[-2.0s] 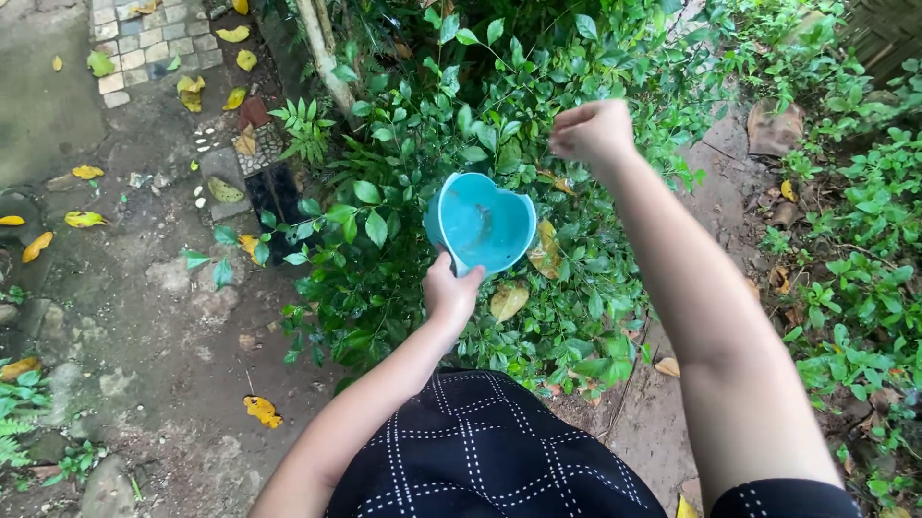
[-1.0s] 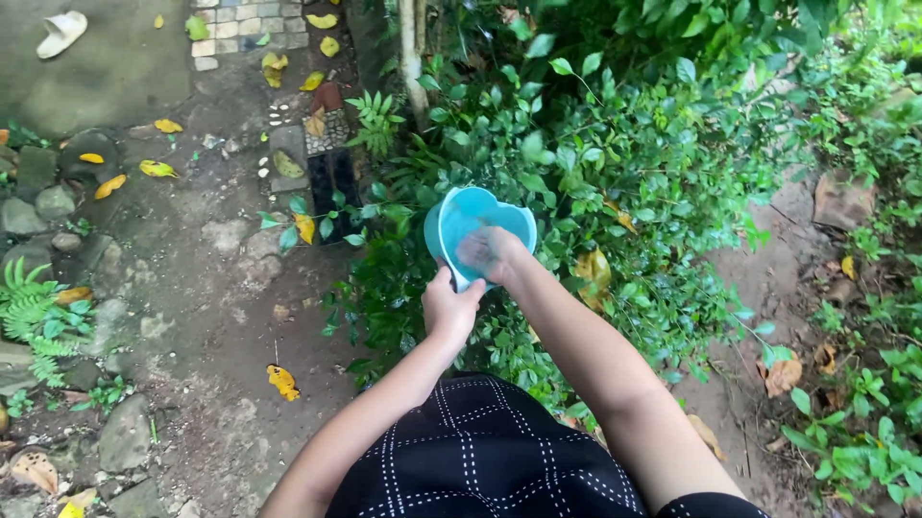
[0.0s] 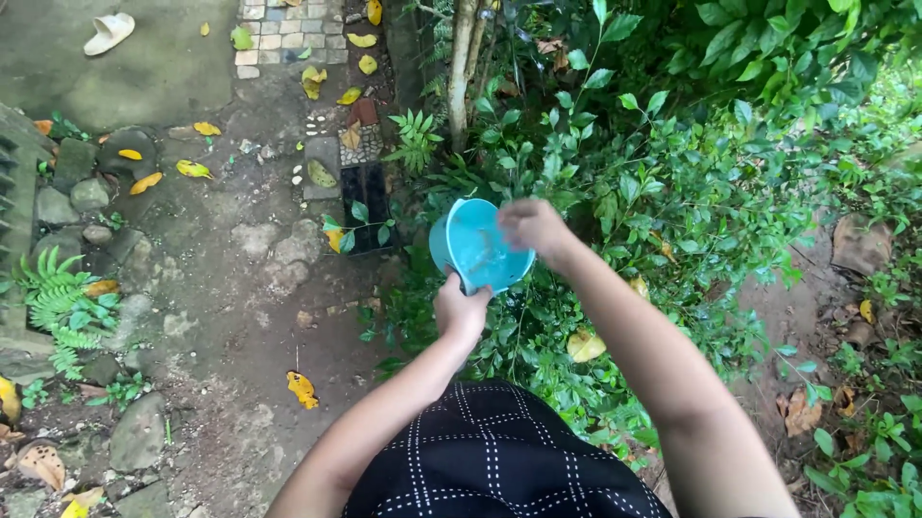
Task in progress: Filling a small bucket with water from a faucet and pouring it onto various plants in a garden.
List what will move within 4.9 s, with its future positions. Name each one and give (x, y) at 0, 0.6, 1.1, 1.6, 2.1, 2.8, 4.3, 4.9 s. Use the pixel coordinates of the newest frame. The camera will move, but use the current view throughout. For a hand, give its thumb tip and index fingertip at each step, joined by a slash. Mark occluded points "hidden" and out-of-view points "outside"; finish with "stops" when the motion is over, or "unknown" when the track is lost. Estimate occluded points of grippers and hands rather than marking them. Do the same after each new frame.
turquoise heart-shaped plastic water dipper: (483, 246) (487, 242) (486, 239) (490, 231) (487, 230) (487, 239) (515, 244) (507, 248)
left hand: (489, 286)/(475, 275) (498, 285)/(484, 275) (488, 280)/(472, 265) (493, 278)/(480, 268) (491, 276)/(479, 267) (493, 284)/(479, 278) (512, 291)/(500, 287) (506, 291)/(494, 282)
right hand: (503, 222)/(496, 215) (510, 216)/(502, 221) (553, 188)/(528, 151) (488, 218)/(481, 230) (543, 180)/(536, 180) (491, 232)/(481, 241) (506, 238)/(503, 236) (544, 186)/(539, 178)

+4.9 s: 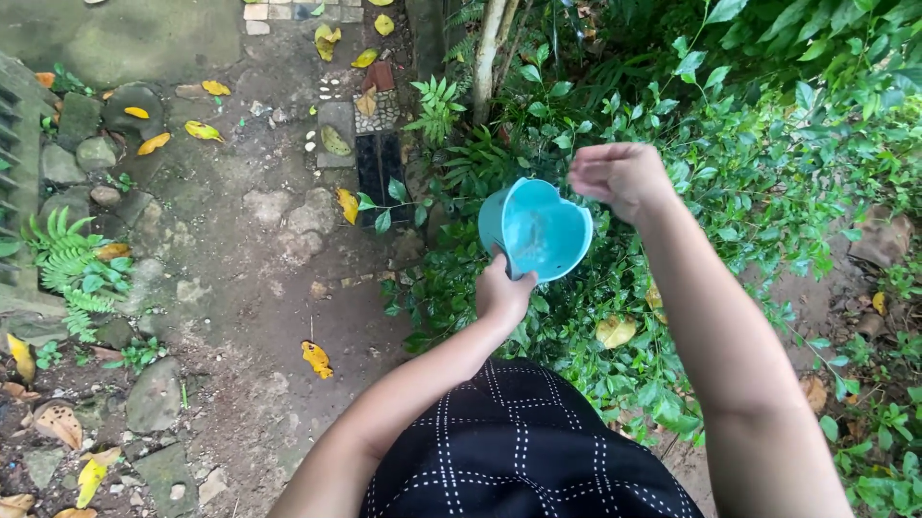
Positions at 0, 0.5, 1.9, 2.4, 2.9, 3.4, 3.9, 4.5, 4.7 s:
turquoise heart-shaped plastic water dipper: (537, 230) (539, 230) (539, 224) (558, 225) (584, 232) (589, 236) (587, 233) (586, 229) (594, 229)
left hand: (534, 275)/(521, 264) (536, 275)/(523, 262) (538, 269)/(525, 257) (552, 273)/(538, 251) (573, 280)/(555, 245) (576, 281)/(553, 238) (576, 279)/(551, 234) stops
right hand: (583, 166)/(578, 157) (626, 168)/(621, 168) (682, 177)/(656, 155) (543, 228)/(542, 225) (574, 209)/(565, 207) (708, 212)/(691, 197) (612, 225)/(603, 213) (606, 211)/(597, 209) (656, 194)/(648, 188)

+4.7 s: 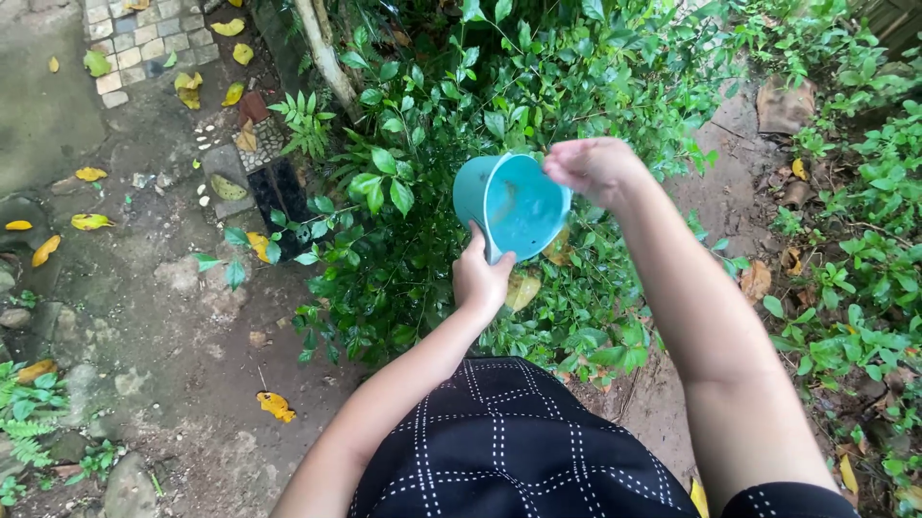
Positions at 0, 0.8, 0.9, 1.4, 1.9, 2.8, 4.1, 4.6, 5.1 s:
turquoise heart-shaped plastic water dipper: (513, 206) (507, 207) (508, 207) (502, 204) (492, 201) (462, 202) (405, 192) (415, 194) (424, 192)
left hand: (512, 256)/(471, 219) (509, 258)/(470, 220) (510, 257)/(469, 219) (505, 254)/(468, 216) (496, 250)/(454, 214) (469, 256)/(444, 228) (424, 244)/(378, 220) (435, 243)/(421, 236) (437, 239)/(424, 232)
right hand: (559, 154)/(552, 150) (518, 208)/(505, 199) (505, 212)/(495, 204) (500, 184)/(488, 184) (557, 138)/(549, 131) (444, 198)/(436, 203) (401, 196)/(398, 199) (413, 153)/(399, 157) (501, 10)/outside

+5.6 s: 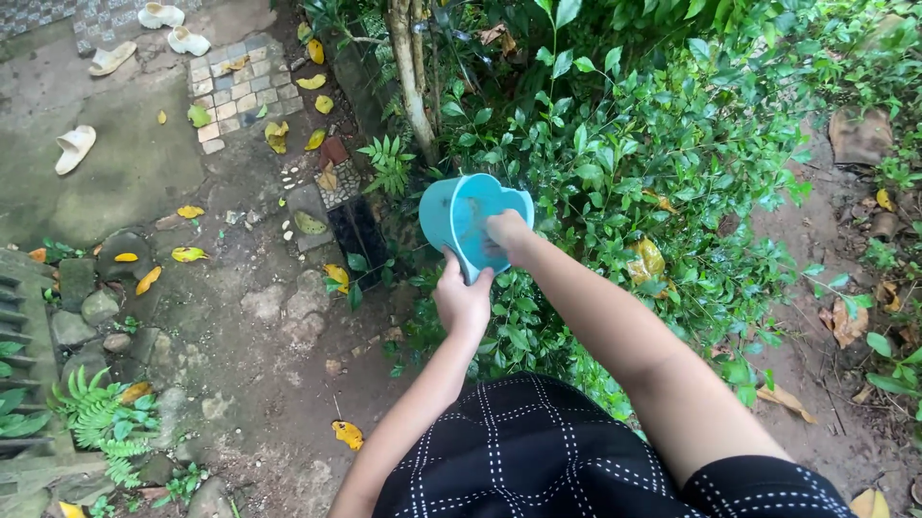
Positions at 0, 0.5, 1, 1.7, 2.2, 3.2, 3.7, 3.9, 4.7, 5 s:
turquoise heart-shaped plastic water dipper: (477, 224) (494, 227) (511, 226) (539, 237) (531, 226) (546, 219) (538, 194) (543, 187) (546, 175) (531, 164)
left hand: (490, 271)/(449, 242) (503, 273)/(466, 242) (511, 273)/(474, 239) (532, 287)/(500, 244) (529, 274)/(492, 235) (540, 271)/(504, 230) (535, 245)/(500, 205) (538, 237)/(504, 196) (543, 230)/(505, 190) (531, 214)/(493, 175)
right hand: (480, 228)/(477, 230) (521, 186)/(507, 190) (636, 154)/(634, 148) (529, 236)/(523, 237) (552, 194)/(549, 213) (540, 215)/(529, 222) (588, 176)/(577, 165) (610, 141)/(618, 162) (544, 182)/(532, 184) (585, 166)/(580, 159)

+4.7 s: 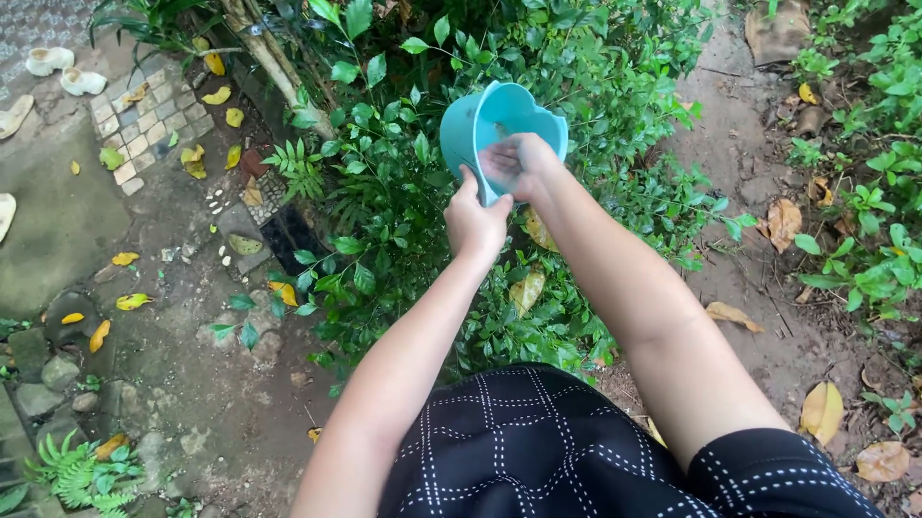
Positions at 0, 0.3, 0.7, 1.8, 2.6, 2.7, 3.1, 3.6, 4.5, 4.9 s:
turquoise heart-shaped plastic water dipper: (501, 138) (483, 128) (520, 99) (361, 177) (231, 227) (227, 223) (228, 218) (240, 186) (253, 106) (275, 114)
left hand: (510, 200)/(461, 163) (494, 184)/(444, 149) (518, 162)/(478, 115) (380, 227)/(343, 202) (251, 268)/(243, 262) (244, 265)/(237, 259) (242, 257)/(236, 254) (236, 224)/(239, 223) (239, 133)/(247, 129) (261, 135)/(271, 130)
right hand: (503, 141)/(491, 145) (542, 118)/(535, 110) (579, 121)/(568, 121) (436, 176)/(429, 172) (252, 246)/(242, 234) (236, 258)/(228, 245) (232, 247)/(233, 239) (250, 213)/(250, 205) (280, 107)/(275, 114) (262, 8)/(255, 2)

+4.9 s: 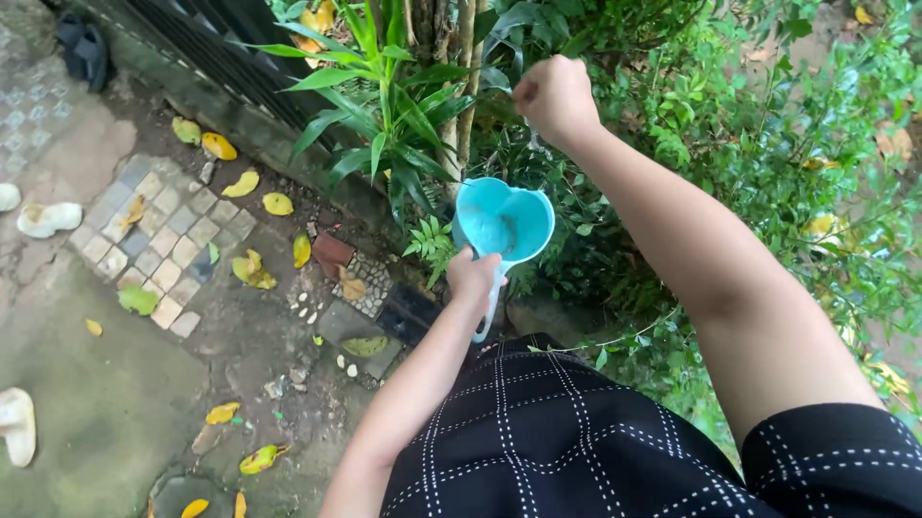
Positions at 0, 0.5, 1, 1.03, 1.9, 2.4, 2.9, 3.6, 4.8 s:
turquoise heart-shaped plastic water dipper: (503, 224) (504, 220) (552, 196) (551, 195) (484, 214) (474, 221) (460, 215) (480, 204) (601, 80)
left hand: (497, 257)/(494, 245) (496, 252)/(494, 245) (533, 234)/(531, 227) (531, 232)/(529, 224) (481, 247)/(474, 232) (464, 261)/(462, 258) (460, 248)/(458, 245) (493, 233)/(487, 222) (513, 169)/(499, 166)
right hand: (526, 103)/(517, 97) (508, 163)/(499, 157) (538, 184)/(528, 190) (539, 181)/(529, 186) (532, 173)/(518, 152) (463, 223)/(461, 232) (473, 137)/(473, 136) (506, 226)/(524, 215) (559, 150)/(589, 138)

